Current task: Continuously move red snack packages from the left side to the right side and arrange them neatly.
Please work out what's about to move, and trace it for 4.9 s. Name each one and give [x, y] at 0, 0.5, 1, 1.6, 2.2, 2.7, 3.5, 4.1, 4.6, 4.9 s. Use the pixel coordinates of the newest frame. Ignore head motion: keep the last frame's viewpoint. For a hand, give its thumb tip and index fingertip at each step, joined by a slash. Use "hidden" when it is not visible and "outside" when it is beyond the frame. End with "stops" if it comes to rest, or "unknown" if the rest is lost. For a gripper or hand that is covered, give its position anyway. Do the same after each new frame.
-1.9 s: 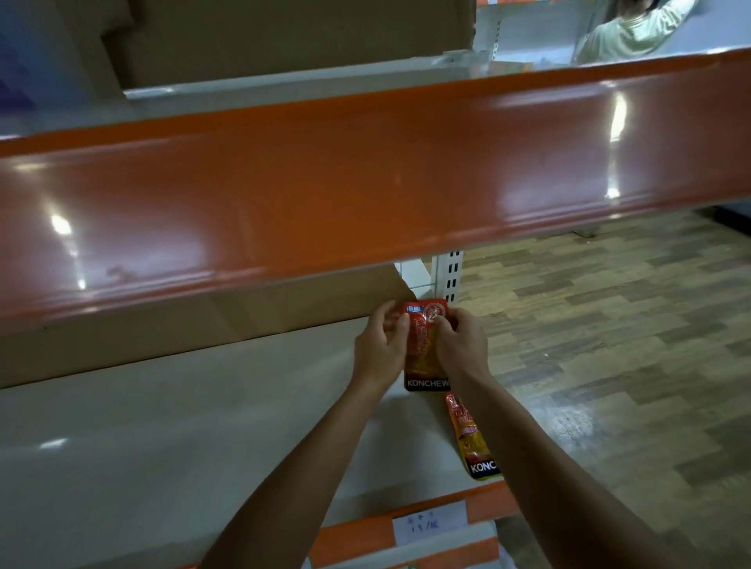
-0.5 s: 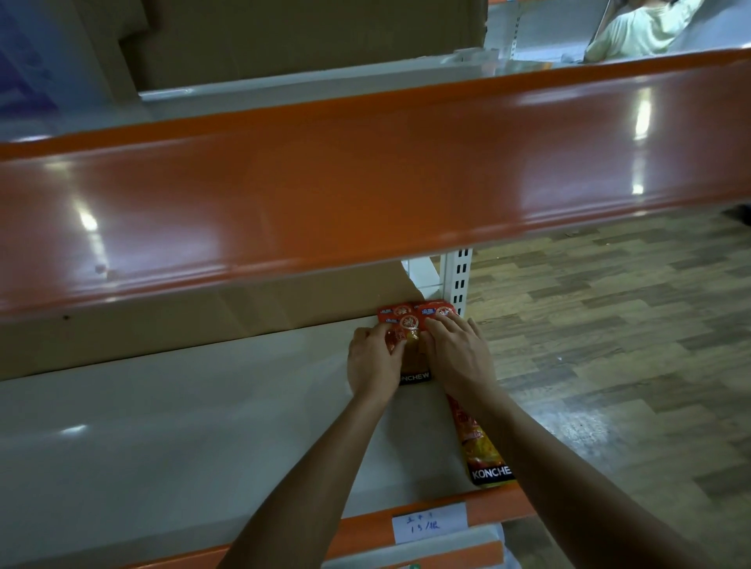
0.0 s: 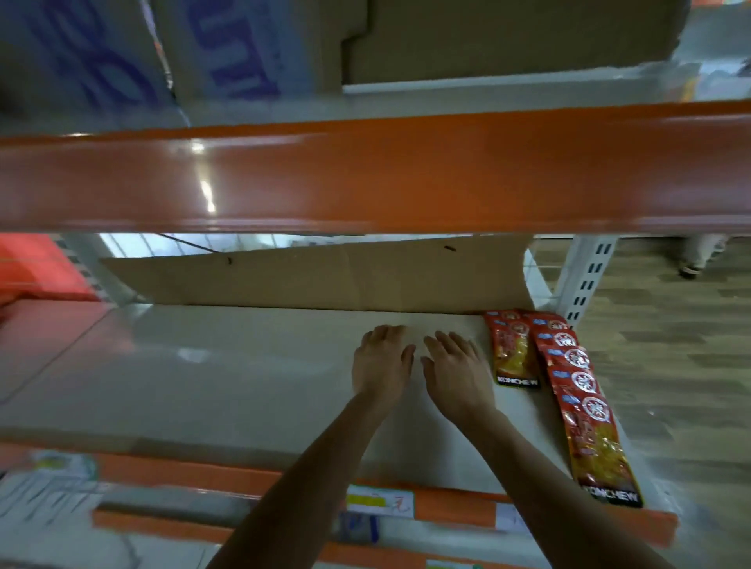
red Konchew snack packet: hidden hidden hidden hidden hidden outside outside outside [127, 364] [228, 398]
red Konchew snack packet: hidden hidden hidden hidden hidden outside outside outside [146, 381] [251, 424]
left hand: [409, 339]/[400, 324] [148, 375]/[145, 354] outside outside outside outside outside outside [109, 352]/[124, 354] [212, 396]/[226, 393]
right hand: [425, 354]/[426, 332] [156, 385]/[173, 358] outside outside outside outside outside [6, 319]/[30, 329] [154, 354]/[175, 358] [263, 395]/[281, 398]

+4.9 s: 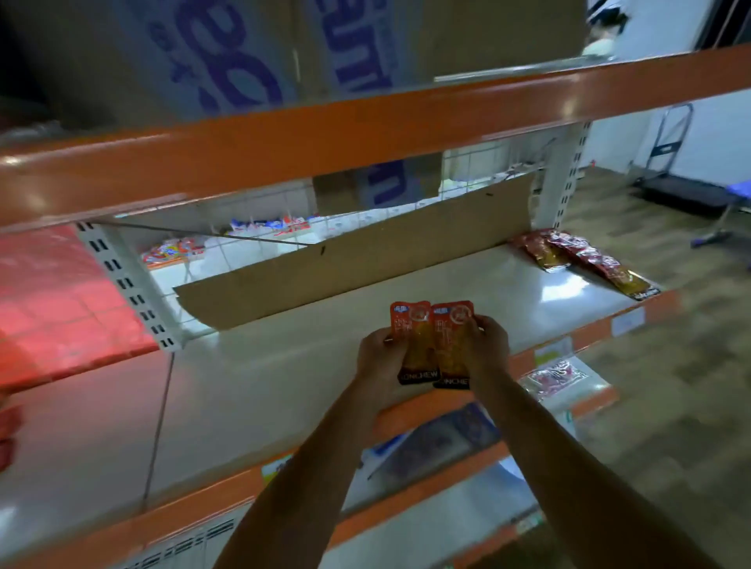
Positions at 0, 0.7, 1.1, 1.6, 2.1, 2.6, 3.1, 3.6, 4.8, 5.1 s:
red Konchew snack packet: [413, 343] [513, 276] [536, 266] [548, 266] [550, 267] [550, 256] [549, 245] [549, 245] hidden hidden
red Konchew snack packet: [453, 345] [556, 290] [588, 261] [591, 247] [590, 245] [570, 254] [571, 268] [574, 267] hidden hidden
left hand: [415, 337]/[417, 335] [514, 266]/[506, 267] [532, 259]/[528, 260] [547, 256]/[540, 259] [548, 256]/[532, 256] [562, 243]/[545, 232] [561, 260]/[536, 253] [554, 254]/[529, 251] [157, 460]/[121, 462] outside
right hand: [466, 312]/[462, 318] [577, 267]/[569, 270] [607, 237]/[599, 242] [602, 222]/[596, 227] [600, 220]/[593, 224] [592, 230]/[585, 226] [583, 249]/[574, 242] [571, 247]/[568, 236] [201, 450]/[192, 431] [43, 512]/[40, 491]

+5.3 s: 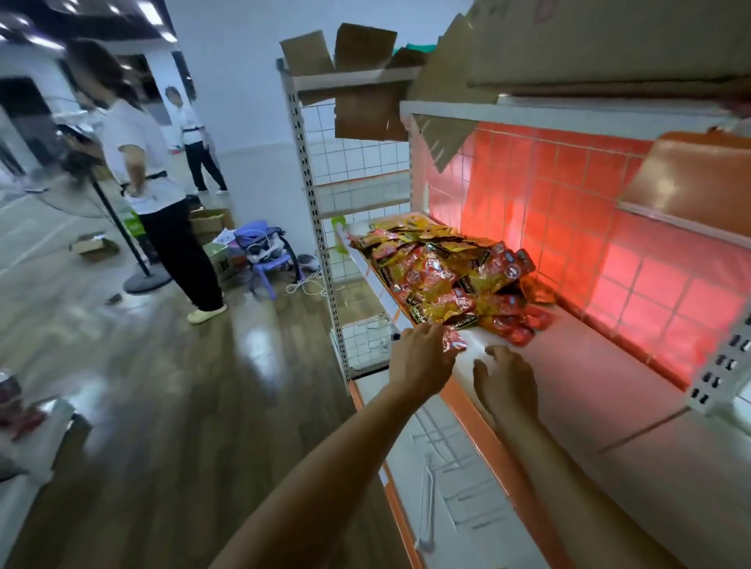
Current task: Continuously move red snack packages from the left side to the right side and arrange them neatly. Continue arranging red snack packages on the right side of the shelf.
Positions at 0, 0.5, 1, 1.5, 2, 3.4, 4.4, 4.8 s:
red Konchew snack packet: hidden hidden [417, 265] [420, 237] [518, 259] hidden hidden hidden
red Konchew snack packet: hidden hidden [434, 280] [449, 256] [521, 291] hidden hidden hidden
left hand: [458, 345]/[444, 327] [428, 298]/[417, 289] [426, 264]/[415, 259] [409, 231]/[409, 235] [506, 272]/[507, 251] unknown
right hand: [478, 359]/[489, 347] [447, 307]/[457, 300] [423, 280]/[459, 282] [452, 253]/[465, 257] [525, 296]/[543, 294] unknown

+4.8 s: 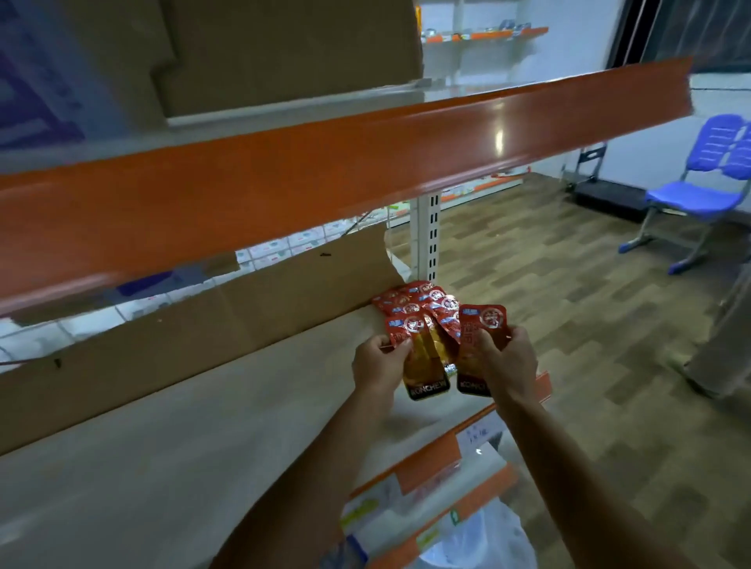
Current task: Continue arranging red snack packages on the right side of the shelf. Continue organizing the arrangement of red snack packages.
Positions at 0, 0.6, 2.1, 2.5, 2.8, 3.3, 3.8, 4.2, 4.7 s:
red Konchew snack packet: [419, 357] [437, 361] [428, 334] [428, 334] [428, 334] hidden hidden hidden hidden
red Konchew snack packet: [481, 348] [482, 338] [454, 369] [441, 361] [457, 374] stops
left hand: [408, 338]/[402, 341] [430, 347]/[415, 348] [451, 355]/[418, 353] [413, 348]/[394, 349] [302, 399]/[287, 385] outside outside unknown
right hand: [478, 327]/[490, 324] [481, 320]/[490, 314] [463, 349]/[463, 333] [426, 355]/[426, 339] [317, 412]/[311, 380] outside outside outside outside

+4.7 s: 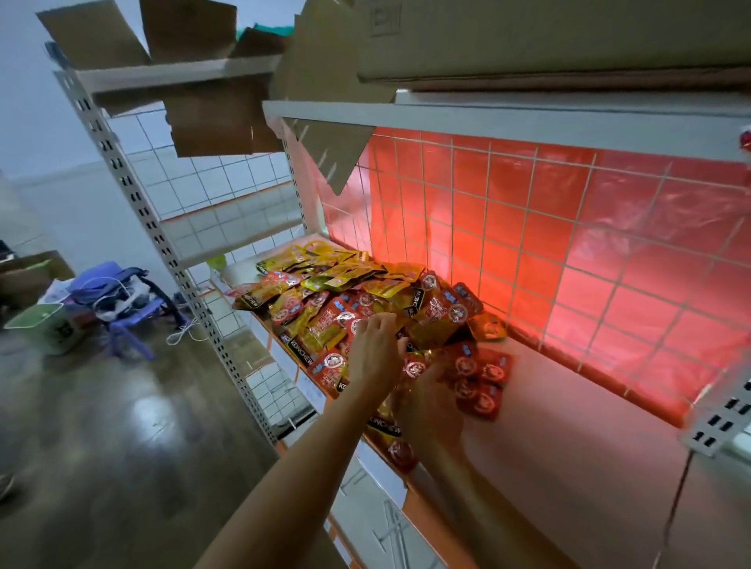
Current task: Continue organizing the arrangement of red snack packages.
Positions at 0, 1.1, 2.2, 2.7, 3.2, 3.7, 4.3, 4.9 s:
red Konchew snack packet: [408, 381] [621, 495] hidden hidden hidden hidden hidden hidden
left hand: [405, 336]/[393, 318] [542, 459]/[536, 484] unknown
right hand: [397, 379]/[433, 361] [623, 508]/[631, 488] unknown

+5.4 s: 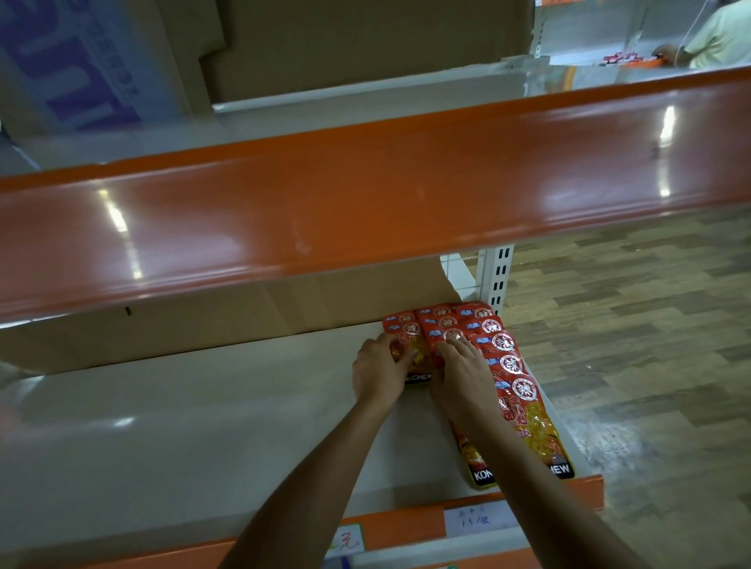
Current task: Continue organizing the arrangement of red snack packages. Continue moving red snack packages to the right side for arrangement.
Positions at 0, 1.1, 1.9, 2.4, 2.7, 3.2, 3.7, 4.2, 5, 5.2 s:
red Konchew snack packet: [411, 353] hidden hidden hidden hidden hidden hidden hidden [297, 392] [297, 392]
red Konchew snack packet: hidden hidden outside outside outside outside outside outside [119, 513] [219, 476]
red Konchew snack packet: hidden hidden outside outside outside outside outside outside outside [245, 540]
left hand: [414, 346]/[394, 334] outside outside outside outside outside outside outside [110, 516]/[138, 490] [215, 468]/[230, 457]
right hand: [434, 364]/[435, 337] [19, 496]/[31, 450] outside outside outside outside outside outside [133, 561]/outside [242, 524]/[273, 508]

